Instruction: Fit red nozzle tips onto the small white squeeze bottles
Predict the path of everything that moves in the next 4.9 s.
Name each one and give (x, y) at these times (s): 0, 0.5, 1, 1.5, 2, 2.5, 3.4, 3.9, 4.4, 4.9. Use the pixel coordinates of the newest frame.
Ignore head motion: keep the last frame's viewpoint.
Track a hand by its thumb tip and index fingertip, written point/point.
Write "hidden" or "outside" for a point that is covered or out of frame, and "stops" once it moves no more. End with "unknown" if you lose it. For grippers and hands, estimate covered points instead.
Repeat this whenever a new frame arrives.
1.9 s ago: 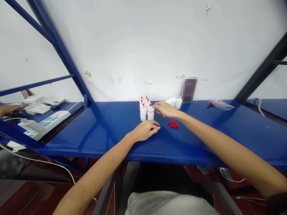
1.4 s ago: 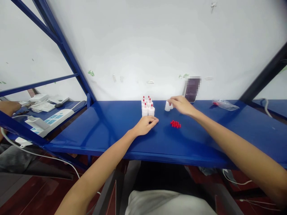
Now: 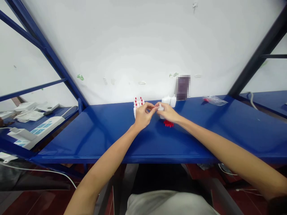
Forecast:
small white squeeze bottle: (161, 110) (164, 113) (158, 119) (151, 125) hidden hidden hidden hidden (151, 125) (151, 125)
small white squeeze bottle: hidden hidden hidden (170, 111) (169, 111) (171, 108) (167, 108) (164, 115) (156, 114) (144, 115)
red nozzle tip: (157, 106) (161, 110) (156, 117) (152, 122) hidden hidden hidden hidden (149, 118) (149, 118)
left hand: (158, 108)/(154, 109) (162, 113)/(161, 111) (163, 116)/(163, 115) (152, 123)/(147, 125) (164, 124)/(164, 124) (165, 126)/(166, 124) (157, 112)/(159, 110) (161, 114)/(162, 114) (155, 114)/(154, 114) (151, 115)/(149, 116)
right hand: (157, 113)/(155, 110) (160, 116)/(161, 118) (158, 114)/(158, 120) (165, 105)/(165, 109) (165, 106)/(167, 114) (171, 99)/(169, 105) (166, 97)/(164, 105) (159, 110)/(163, 119) (157, 110)/(160, 119) (161, 114)/(159, 115)

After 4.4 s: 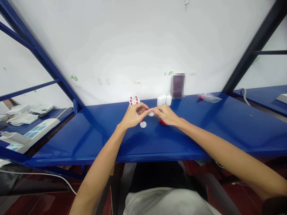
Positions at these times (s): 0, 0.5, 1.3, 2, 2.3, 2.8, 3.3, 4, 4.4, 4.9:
small white squeeze bottle: (152, 113) (140, 114) (139, 110) (139, 110) hidden hidden hidden hidden hidden hidden
small white squeeze bottle: hidden hidden hidden (163, 106) (162, 112) (156, 112) hidden hidden (154, 115) (157, 115)
red nozzle tip: hidden hidden hidden (163, 119) (154, 109) (152, 112) (147, 113) (139, 115) (143, 111) (152, 112)
left hand: (150, 113)/(149, 113) (146, 114)/(145, 116) (160, 121)/(162, 120) (161, 119)/(163, 120) (153, 111)/(156, 111) (151, 114)/(154, 113) (150, 115)/(152, 115) (140, 116)/(141, 119) (143, 111)/(145, 112) (151, 113)/(153, 113)
right hand: (152, 109)/(156, 118) (157, 113)/(155, 114) (161, 107)/(166, 113) (162, 104)/(163, 110) (159, 108)/(158, 115) (152, 113)/(154, 111) (150, 113)/(151, 113) (150, 112)/(148, 109) (152, 111)/(150, 110) (154, 113)/(151, 111)

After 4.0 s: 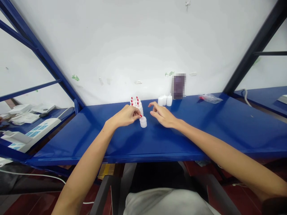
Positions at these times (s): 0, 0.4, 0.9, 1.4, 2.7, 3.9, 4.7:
small white squeeze bottle: (143, 122) (143, 122) (143, 122) (143, 122) (143, 122) (144, 121) (134, 117)
small white squeeze bottle: hidden (155, 115) (157, 115) (155, 115) (157, 117) hidden (140, 111)
red nozzle tip: (141, 116) (141, 116) hidden hidden hidden hidden (132, 108)
red nozzle tip: (140, 115) (143, 111) (153, 112) hidden hidden hidden (138, 103)
left hand: (140, 116)/(141, 119) (144, 111)/(145, 112) (152, 113)/(154, 113) (153, 115)/(155, 115) (151, 115)/(159, 111) (146, 111)/(146, 111) (133, 107)/(133, 106)
right hand: (151, 112)/(148, 109) (153, 111)/(151, 110) (154, 113)/(152, 111) (151, 114)/(150, 111) (153, 113)/(154, 109) (172, 95)/(174, 95) (166, 102)/(167, 100)

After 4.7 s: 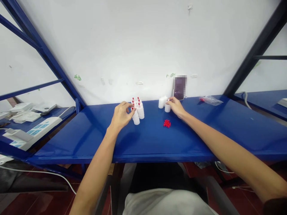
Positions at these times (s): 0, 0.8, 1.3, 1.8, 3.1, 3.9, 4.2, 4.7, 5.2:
small white squeeze bottle: (168, 107) (166, 106) (173, 101) (171, 103) (164, 112) (164, 111) (163, 113) (158, 117) hidden
red nozzle tip: hidden hidden hidden hidden (158, 109) hidden hidden (144, 122) (152, 121)
right hand: (166, 103)/(167, 101) (165, 105)/(161, 105) (164, 102)/(169, 103) (166, 102)/(166, 104) (159, 108)/(162, 116) (157, 111)/(161, 116) (155, 115)/(159, 119) (155, 117)/(152, 118) unknown

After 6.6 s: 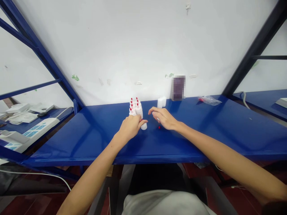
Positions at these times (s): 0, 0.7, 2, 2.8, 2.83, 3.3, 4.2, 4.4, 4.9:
small white squeeze bottle: hidden (160, 103) (161, 108) (164, 112) (163, 113) (157, 116) (142, 112) (140, 114) (139, 111)
red nozzle tip: (159, 127) (159, 127) (159, 127) (160, 115) (160, 115) (155, 115) (138, 108) (139, 111) (138, 104)
left hand: (147, 121)/(141, 124) (152, 123)/(152, 124) (144, 118)/(143, 116) (162, 121)/(162, 120) (161, 119)/(160, 118) (156, 117)/(156, 115) (143, 110)/(140, 111) (142, 114)/(140, 114) (167, 129)/(169, 126)
right hand: (152, 112)/(149, 116) (152, 121)/(147, 119) (157, 109)/(156, 104) (161, 110)/(160, 111) (159, 111)/(159, 112) (153, 118)/(151, 116) (157, 112)/(154, 107) (158, 107)/(157, 104) (161, 102)/(160, 104)

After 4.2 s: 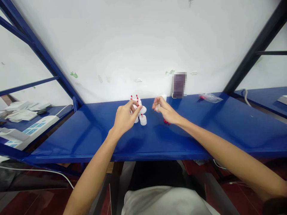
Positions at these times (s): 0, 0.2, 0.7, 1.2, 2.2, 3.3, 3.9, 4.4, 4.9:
small white squeeze bottle: (143, 120) (143, 120) (143, 120) (143, 120) hidden hidden (144, 118) (141, 114) (140, 115)
red nozzle tip: (142, 115) (142, 115) (142, 115) (142, 115) hidden hidden (144, 108) (139, 106) (138, 107)
left hand: (143, 108)/(141, 108) (142, 111)/(140, 111) (168, 127)/(169, 124) (169, 124)/(169, 124) (159, 108)/(159, 106) (156, 108)/(156, 107) (143, 108)/(141, 110) (139, 106)/(137, 106) (166, 120)/(162, 125)
right hand: (158, 110)/(154, 104) (159, 105)/(157, 101) (161, 100)/(160, 101) (164, 98)/(160, 101) (159, 104)/(161, 111) (155, 107)/(153, 107) (167, 98)/(165, 101) (164, 101)/(165, 92) (164, 97)/(165, 97)

